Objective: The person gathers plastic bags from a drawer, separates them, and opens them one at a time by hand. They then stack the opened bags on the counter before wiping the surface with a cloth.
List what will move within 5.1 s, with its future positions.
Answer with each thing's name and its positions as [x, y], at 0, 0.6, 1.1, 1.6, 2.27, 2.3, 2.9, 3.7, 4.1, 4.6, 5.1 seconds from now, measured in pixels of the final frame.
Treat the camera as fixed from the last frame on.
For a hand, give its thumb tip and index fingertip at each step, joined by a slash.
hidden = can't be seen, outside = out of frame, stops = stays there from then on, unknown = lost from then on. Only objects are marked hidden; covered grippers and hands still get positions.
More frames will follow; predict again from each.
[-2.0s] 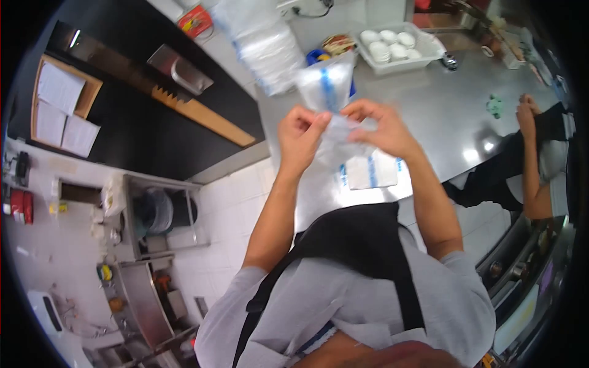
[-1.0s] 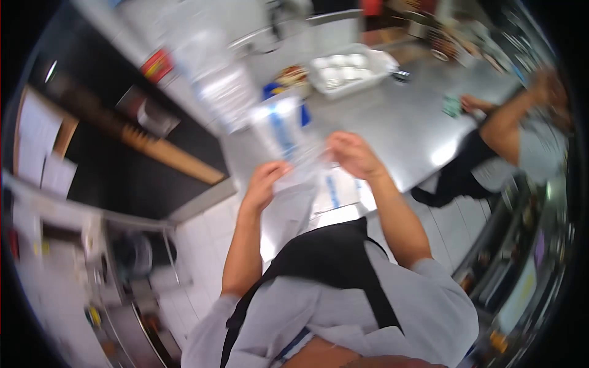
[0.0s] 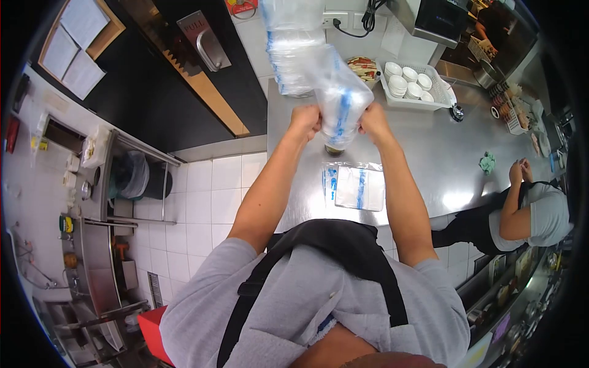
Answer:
left hand: [322, 105]/[325, 105] [338, 133]/[330, 103] [343, 137]/[324, 92] [348, 123]/[343, 105] [325, 177]/[323, 166] [328, 181]/[328, 172] [350, 196]/[351, 189] [351, 188]/[349, 188] [350, 187]/[350, 184] [350, 182]/[349, 177] [356, 180]/[352, 176]
right hand: [355, 107]/[350, 110] [341, 148]/[347, 117] [328, 151]/[352, 124] [330, 138]/[334, 108] [382, 181]/[383, 172] [382, 185]/[383, 177] [368, 204]/[372, 190] [362, 202]/[364, 190] [362, 189]/[364, 191] [362, 185]/[369, 184] [361, 184]/[373, 184]

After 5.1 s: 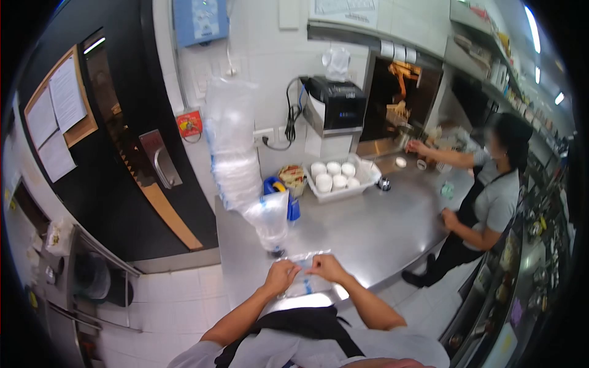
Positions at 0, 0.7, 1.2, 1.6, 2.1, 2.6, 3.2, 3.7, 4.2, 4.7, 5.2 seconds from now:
clear plastic bag with blue stripe: [306, 274] [304, 270] [306, 260] [306, 265] [303, 263] [309, 253] [309, 242] [307, 249] [296, 252] [290, 270] [295, 257]
left hand: [300, 270]/[296, 268] [295, 263]/[294, 263] [293, 250]/[293, 249] [304, 274]/[303, 267] [308, 264]/[303, 256] [307, 292]/[306, 286] [309, 241]/[307, 229] [291, 258]/[280, 255] [283, 257]/[284, 247] [284, 254]/[282, 253] [280, 258]/[267, 259]
right hand: [306, 272]/[317, 270] [318, 260]/[317, 257] [322, 258]/[321, 253] [320, 255]/[320, 253] [314, 252]/[314, 253] [322, 237]/[323, 236] [315, 227]/[312, 225] [308, 229]/[306, 232] [299, 243]/[299, 245] [299, 242]/[298, 242] [304, 241]/[301, 244]

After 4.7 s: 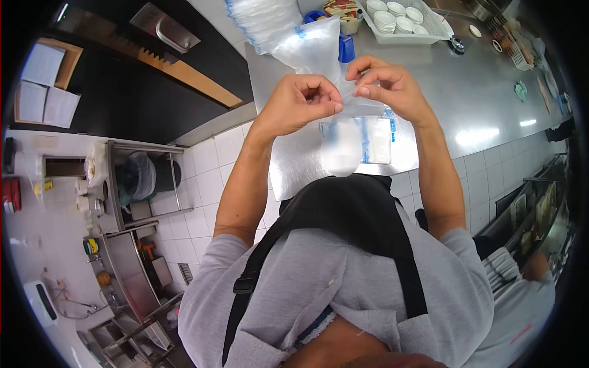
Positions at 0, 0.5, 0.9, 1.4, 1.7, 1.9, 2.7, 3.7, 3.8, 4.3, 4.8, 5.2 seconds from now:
clear plastic bag with blue stripe: [343, 133] [347, 119] [342, 115] [324, 117] [291, 75] [301, 72] [306, 52] [316, 50] stops
clear plastic bag with blue stripe: hidden hidden hidden hidden hidden hidden [342, 106] [342, 106] [342, 106] [351, 99] [364, 132] [379, 125]
left hand: [335, 109]/[333, 107] [330, 117]/[309, 117] [342, 116]/[329, 114] [302, 86]/[308, 101] [266, 43]/[273, 43] [270, 41]/[278, 42] [327, 66]/[312, 49] [318, 115]/[293, 102] [321, 116]/[302, 109] [312, 112]/[330, 99] [346, 126]/[338, 108] [351, 118]/[348, 111]
right hand: [360, 92]/[358, 92] [369, 92]/[364, 96] [354, 96]/[348, 93] [366, 70]/[363, 74] [328, 18]/[330, 26] [325, 21]/[327, 27] [309, 87]/[309, 50] [367, 93]/[373, 71] [370, 107]/[374, 91] [355, 130]/[349, 96] [347, 124]/[349, 121] [363, 112]/[362, 108]

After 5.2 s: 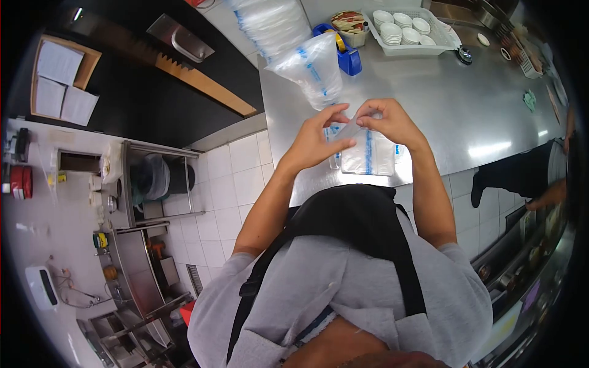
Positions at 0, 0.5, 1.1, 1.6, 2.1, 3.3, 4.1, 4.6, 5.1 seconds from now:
clear plastic bag with blue stripe: [350, 136] [354, 117] [334, 136] [334, 128] [310, 82] [329, 77] [318, 69] [321, 71] [322, 73]
left hand: [349, 130]/[346, 123] [347, 105]/[348, 106] [322, 96]/[330, 103] [301, 98]/[304, 104] [273, 55]/[276, 61] [288, 59]/[292, 62] [336, 95]/[327, 73] [347, 96]/[329, 72] [347, 160]/[345, 144]
right hand: [361, 125]/[361, 120] [363, 105]/[364, 109] [366, 100]/[373, 105] [365, 67]/[360, 76] [323, 25]/[324, 32] [331, 40]/[334, 47] [326, 110]/[320, 72] [325, 106]/[327, 72] [380, 155]/[380, 144]

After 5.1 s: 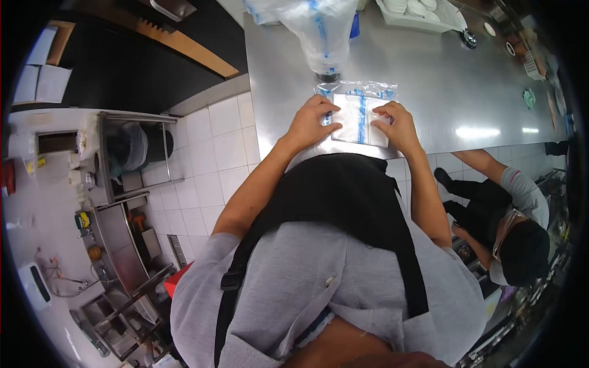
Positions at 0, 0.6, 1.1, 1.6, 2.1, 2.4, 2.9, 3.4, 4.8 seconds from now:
clear plastic bag with blue stripe: [361, 121] [361, 121] [361, 121] [362, 115] [363, 113] [366, 105] [367, 97] [374, 91] [343, 90]
left hand: [339, 127]/[338, 109] [346, 125]/[345, 118] [347, 120]/[349, 116] [354, 110]/[353, 108] [362, 116]/[359, 103] [357, 118]/[358, 111] [360, 118]/[358, 112] [361, 127]/[372, 109] [298, 62]/[302, 70]
right hand: [375, 125]/[376, 114] [370, 139]/[369, 124] [367, 136]/[369, 124] [373, 113]/[378, 115] [374, 109]/[382, 110] [380, 101]/[382, 102] [385, 93]/[383, 90] [389, 79]/[390, 76] [393, 52]/[395, 64]

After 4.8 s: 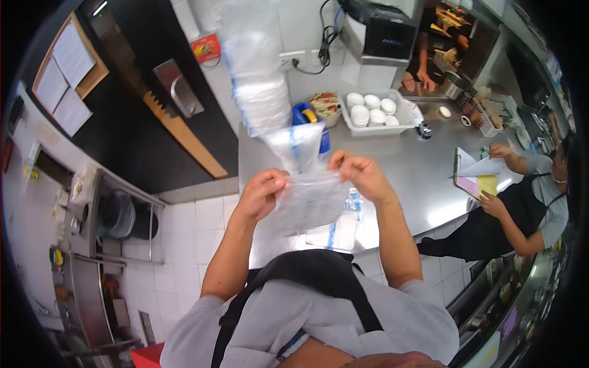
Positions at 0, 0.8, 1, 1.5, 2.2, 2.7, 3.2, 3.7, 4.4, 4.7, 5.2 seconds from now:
clear plastic bag with blue stripe: [308, 201] [301, 165] [301, 157] [293, 139] [295, 151] stops
clear plastic bag with blue stripe: hidden [329, 226] [329, 226] [329, 226] [329, 226] [332, 228] [337, 226] [338, 208] [344, 207] [346, 199] [353, 173]
left hand: [280, 181]/[282, 186] [274, 138]/[274, 140] [275, 141]/[275, 144] [294, 148]/[287, 129] [308, 175]/[297, 157] [317, 237]/[319, 223] [333, 227]/[334, 220] [329, 204]/[326, 203] [339, 198]/[338, 197] [339, 189]/[336, 190] [343, 166]/[346, 167]
right hand: [341, 172]/[343, 179] [314, 128]/[310, 134] [313, 131]/[308, 137] [295, 167]/[294, 135] [304, 182]/[306, 149] [345, 233]/[346, 229] [349, 223]/[350, 222] [354, 208]/[354, 206] [354, 202]/[354, 202] [361, 190]/[358, 189] [373, 157]/[368, 159]

